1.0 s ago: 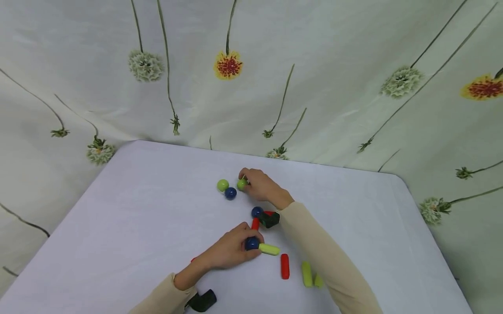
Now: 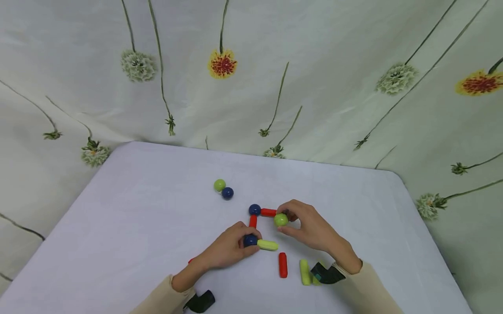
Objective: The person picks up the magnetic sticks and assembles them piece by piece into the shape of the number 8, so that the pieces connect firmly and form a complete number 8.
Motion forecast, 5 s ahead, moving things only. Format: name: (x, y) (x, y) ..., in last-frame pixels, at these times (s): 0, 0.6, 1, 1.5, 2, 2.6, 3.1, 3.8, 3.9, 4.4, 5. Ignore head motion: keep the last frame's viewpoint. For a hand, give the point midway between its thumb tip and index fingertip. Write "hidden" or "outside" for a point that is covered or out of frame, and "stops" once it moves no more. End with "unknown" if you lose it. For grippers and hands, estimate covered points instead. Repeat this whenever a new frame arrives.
green magnetic ball: (281, 221) (285, 237) stops
red magnetic stick: (283, 265) (283, 265) (283, 265) (283, 265) (283, 264) (283, 269) (291, 246) (289, 223) (287, 225) stops
left hand: (250, 244) (250, 241) (250, 241) (251, 240) (257, 238) (259, 238) (266, 240) (267, 239) (267, 239) (267, 240) (262, 237)
right hand: (267, 222) (271, 239) (270, 241) (272, 241) (268, 259) (268, 271) (277, 246) (277, 221) (275, 222) stops

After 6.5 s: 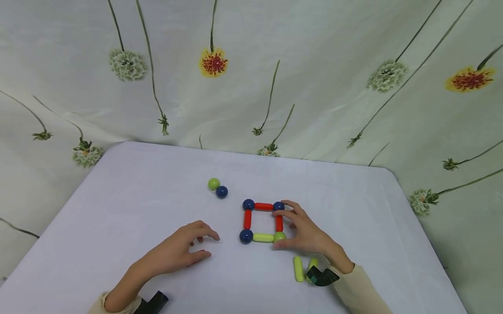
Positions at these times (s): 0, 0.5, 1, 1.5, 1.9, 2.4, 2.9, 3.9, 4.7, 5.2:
red magnetic stick: (193, 259) (193, 259) (225, 247) (245, 245) stops
green magnetic ball: (214, 184) (214, 184) (214, 184) (214, 184) (214, 184) (214, 184) (214, 184) (202, 186) (225, 246) (235, 266)
left hand: (205, 247) (190, 262) (219, 251) (240, 247) (234, 232) (213, 188) (208, 182) (197, 186) (220, 246) (232, 267)

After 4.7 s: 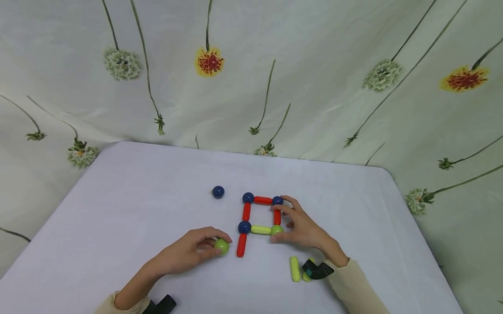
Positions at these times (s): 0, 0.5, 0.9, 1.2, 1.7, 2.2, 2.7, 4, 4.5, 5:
green magnetic ball: (221, 247) (231, 267) (237, 266) stops
lime green magnetic stick: (296, 269) (296, 269) (296, 269) (296, 269) (296, 269) (296, 269) (295, 266) (259, 265) (259, 266) (257, 269)
magnetic stick-and-ball frame: (262, 215) (261, 214) (261, 214) (262, 215) (261, 214) (249, 219) stops
left hand: (216, 247) (228, 268) (236, 267) (237, 265) (238, 264) (236, 264) (236, 264) (236, 264) (238, 267) (241, 269)
right hand: (260, 223) (260, 223) (260, 223) (261, 223) (260, 223) (271, 218) (278, 265) (245, 266) (245, 268) (250, 256)

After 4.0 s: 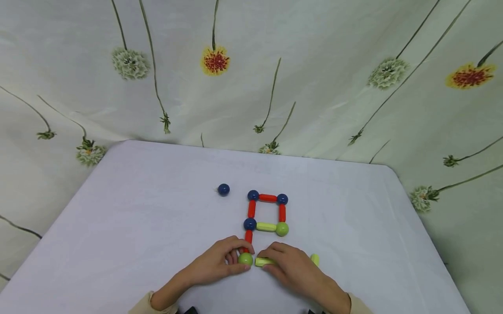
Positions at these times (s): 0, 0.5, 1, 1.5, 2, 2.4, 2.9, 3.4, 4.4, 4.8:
blue magnetic ball: (223, 189) (223, 189) (223, 189) (223, 189) (223, 189) (223, 190) (234, 194) (264, 217) (284, 257) (283, 261)
left hand: (242, 260) (245, 263) (247, 266) (248, 266) (247, 267) (247, 266) (247, 266) (252, 267) (259, 266) (260, 266)
right hand: (251, 262) (251, 265) (255, 253) (242, 219) (220, 193) (212, 193) (222, 199) (251, 222) (271, 260) (270, 264)

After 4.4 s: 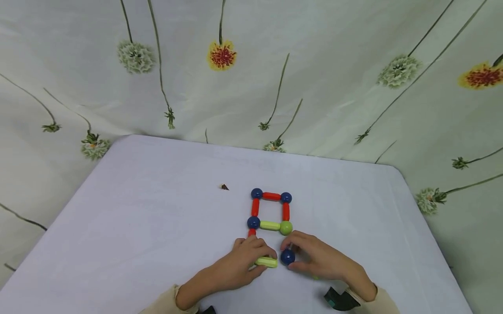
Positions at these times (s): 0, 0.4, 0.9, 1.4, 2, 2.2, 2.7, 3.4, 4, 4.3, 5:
lime green magnetic stick: (316, 272) (316, 272) (316, 272) (316, 272) (317, 267) (316, 266) (306, 254) (296, 248) (290, 247) stops
right hand: (275, 259) (273, 263) (278, 258) (297, 251) (303, 261) (301, 260) (290, 247) (280, 241) (275, 241) stops

